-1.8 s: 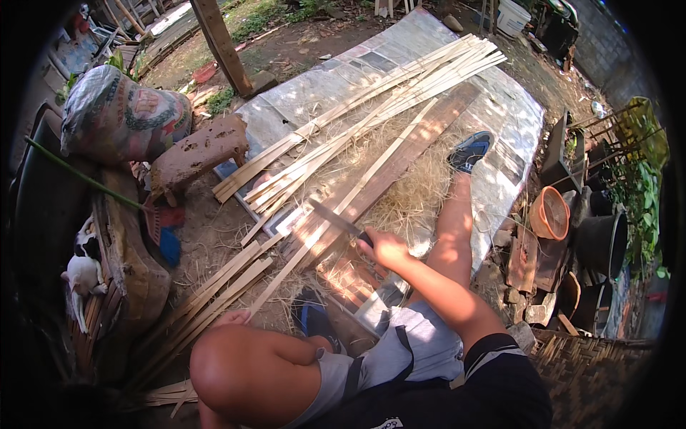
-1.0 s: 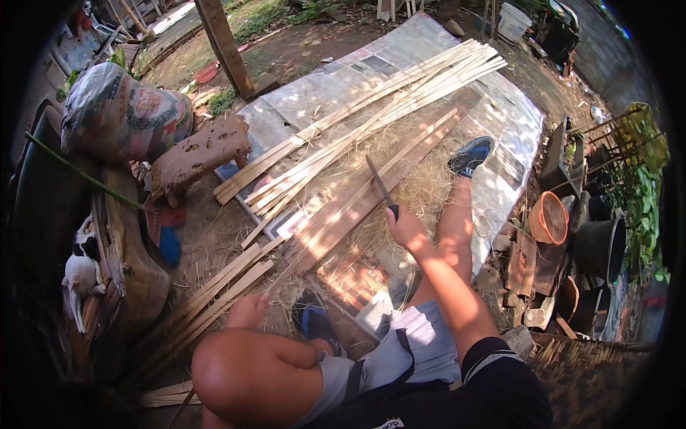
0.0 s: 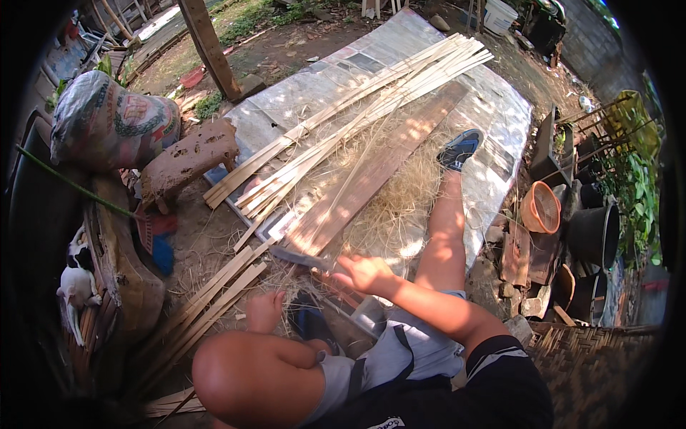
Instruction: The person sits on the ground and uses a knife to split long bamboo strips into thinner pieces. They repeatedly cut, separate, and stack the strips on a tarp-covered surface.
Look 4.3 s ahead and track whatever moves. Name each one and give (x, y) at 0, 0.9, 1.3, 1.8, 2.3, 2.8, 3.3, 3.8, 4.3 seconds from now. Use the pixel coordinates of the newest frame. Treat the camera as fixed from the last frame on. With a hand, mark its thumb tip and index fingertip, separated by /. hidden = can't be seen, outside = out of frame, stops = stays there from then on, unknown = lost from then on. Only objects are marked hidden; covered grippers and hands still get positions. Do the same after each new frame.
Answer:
knife with black handle: (309, 262) (341, 221) (311, 279) (354, 204) (369, 196) (311, 270) (386, 191) (373, 187) (331, 234)
long thin bamboo strip: (325, 218) (313, 243) (315, 245) (297, 258) (289, 269) (283, 278) (279, 281) (288, 267) (281, 279)
left hand: (284, 293)/(274, 303) (268, 303)/(260, 307) (279, 291)/(271, 296) (258, 320)/(253, 325) (253, 327)/(251, 334) (248, 340)/(246, 346) (248, 336)/(246, 341) (264, 298)/(262, 307) (257, 305)/(256, 322)
right hand: (343, 265)/(353, 255) (357, 246)/(368, 238) (342, 279)/(350, 262) (366, 229)/(375, 225) (375, 221)/(386, 219) (349, 253)/(359, 244) (385, 215)/(394, 211) (376, 214)/(386, 215) (350, 258)/(359, 247)

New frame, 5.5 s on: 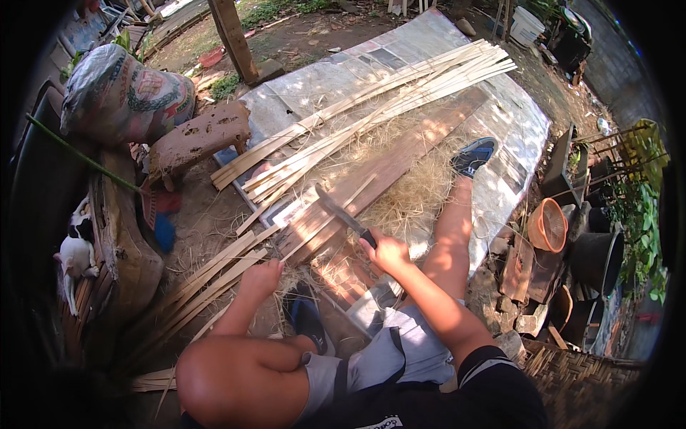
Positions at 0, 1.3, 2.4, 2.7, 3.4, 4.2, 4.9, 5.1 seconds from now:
knife with black handle: (347, 219) (369, 202) (319, 241) (339, 218) (396, 200) (398, 200) (393, 201) (390, 199)
long thin bamboo strip: (285, 260) (275, 273) (273, 267) (274, 270) (245, 275) (194, 295) hidden hidden
long thin bamboo strip: (324, 153) (324, 153) (324, 153) (324, 153) (324, 153) (324, 153) (309, 96) (367, 49)
left hand: (281, 269)/(271, 273) (268, 276)/(265, 286) (272, 271)/(267, 280) (268, 281)/(261, 290) (241, 277)/(230, 288) (197, 281)/(194, 279) (231, 166)/(234, 177) (259, 127)/(262, 146)
right hand: (357, 246)/(368, 237) (382, 225)/(392, 223) (346, 266)/(354, 255) (353, 248)/(364, 240) (400, 223)/(405, 224) (398, 224)/(403, 226) (393, 226)/(400, 227) (386, 225)/(396, 223)

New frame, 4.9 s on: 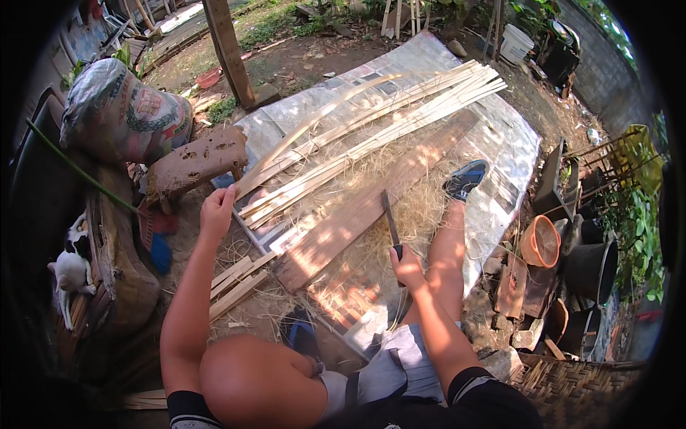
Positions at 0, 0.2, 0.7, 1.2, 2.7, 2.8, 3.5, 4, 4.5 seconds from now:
knife with black handle: (392, 225) (389, 223) (387, 224) (323, 241) (307, 295) (306, 290) (319, 287) (306, 293) (340, 241)
long thin bamboo strip: (313, 120) (371, 76) (394, 178) (393, 201) (394, 203) (394, 202) (396, 198) (392, 200) (396, 195)
left hand: (235, 188)/(237, 199) (266, 152)/(268, 171) (303, 263)/(299, 273) (372, 216)/(359, 210) (389, 212)/(375, 210) (389, 213)/(375, 211) (389, 205)/(379, 214) (384, 204)/(377, 212) (387, 207)/(375, 204)
right hand: (392, 250)/(399, 250) (385, 249)/(395, 247) (384, 248)/(393, 233) (336, 296)/(339, 283) (325, 320)/(329, 310) (327, 319)/(328, 310) (339, 322)/(337, 310) (338, 323)/(338, 313) (343, 315)/(332, 309)

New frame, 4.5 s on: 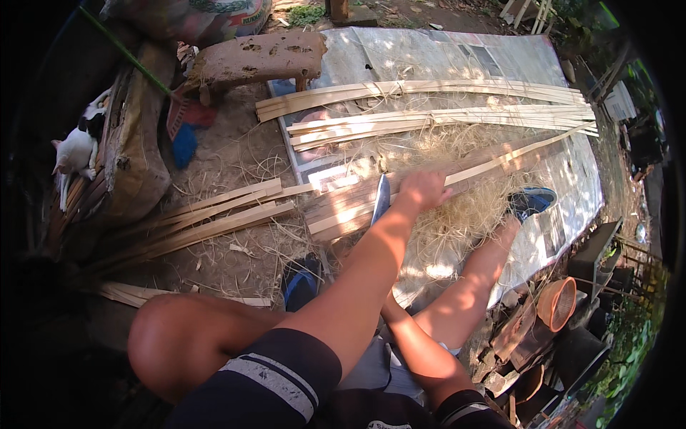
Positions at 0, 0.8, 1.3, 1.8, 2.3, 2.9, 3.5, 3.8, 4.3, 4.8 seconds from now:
knife with black handle: (382, 202) (378, 207) (375, 211) (432, 203) (333, 235) (444, 195) (325, 248) (382, 216) (420, 206) (416, 198)
long thin bamboo strip: (456, 178) (449, 175) (447, 177) (439, 182) (436, 173) (433, 180) (428, 173) (429, 183) (428, 185) (417, 184)
left hand: (449, 191)/(436, 181) (424, 183)/(411, 168) (304, 232)/(298, 246) (304, 234)/(300, 246) (302, 234)/(291, 241) (278, 248)/(271, 244) (290, 245)/(288, 256) (285, 242)/(285, 255) (261, 249)/(259, 260) (245, 262)/(242, 264)
right hand: (352, 282)/(343, 270) (348, 284)/(354, 263) (382, 248)/(398, 243) (418, 234)/(426, 240) (372, 255)/(387, 244) (443, 224)/(453, 227) (358, 268)/(371, 256) (390, 249)/(403, 244) (408, 239)/(418, 233) (411, 232)/(420, 227)

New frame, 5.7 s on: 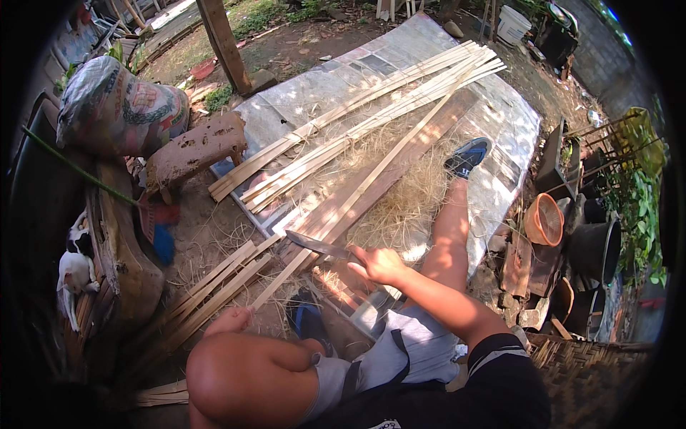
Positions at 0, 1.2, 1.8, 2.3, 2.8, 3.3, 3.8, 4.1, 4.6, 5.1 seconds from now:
knife with black handle: (325, 249) (297, 285) (304, 281) (385, 198) (403, 185) (318, 253) (301, 279) (317, 251) (297, 284) (409, 182)
long thin bamboo strip: (361, 190) (358, 196) (361, 194) (359, 198) (371, 191) (357, 198) (358, 202) (355, 195) (351, 204) (346, 212)
left hand: (252, 325)/(252, 339) (271, 292)/(263, 297) (246, 315)/(241, 319) (243, 325)/(244, 333) (262, 296)/(257, 304) (264, 294)/(262, 311) (281, 289)/(273, 298) (268, 296)/(262, 304) (276, 288)/(267, 293) (242, 307)/(236, 315)
right hand: (358, 254)/(363, 240) (334, 285)/(339, 265) (341, 279)/(347, 263) (381, 230)/(389, 219) (395, 213)/(403, 210) (350, 265)/(356, 252) (338, 283)/(343, 265) (357, 257)/(362, 244) (337, 282)/(344, 262) (404, 209)/(412, 208)

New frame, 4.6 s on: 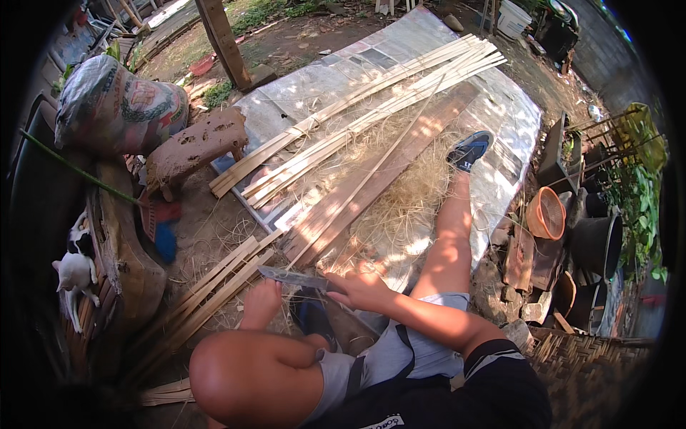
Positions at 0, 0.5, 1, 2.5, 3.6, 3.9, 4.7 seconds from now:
knife with black handle: (300, 280) (411, 176) (384, 189) (315, 261) (339, 234) (383, 195) (346, 231)
long thin bamboo strip: (353, 198) (348, 207) (346, 207) (348, 208) (362, 194) (348, 199) (331, 225)
left hand: (279, 284)/(270, 290) (245, 305)/(239, 313) (250, 311)/(247, 322) (264, 289)/(262, 303) (271, 296)/(261, 304) (267, 298)/(259, 302) (271, 294)/(263, 297)
right hand: (340, 277)/(347, 257) (407, 202)/(414, 202) (390, 213)/(398, 207) (358, 259)/(363, 244) (372, 249)/(377, 233) (388, 221)/(396, 220) (376, 246)/(381, 232)

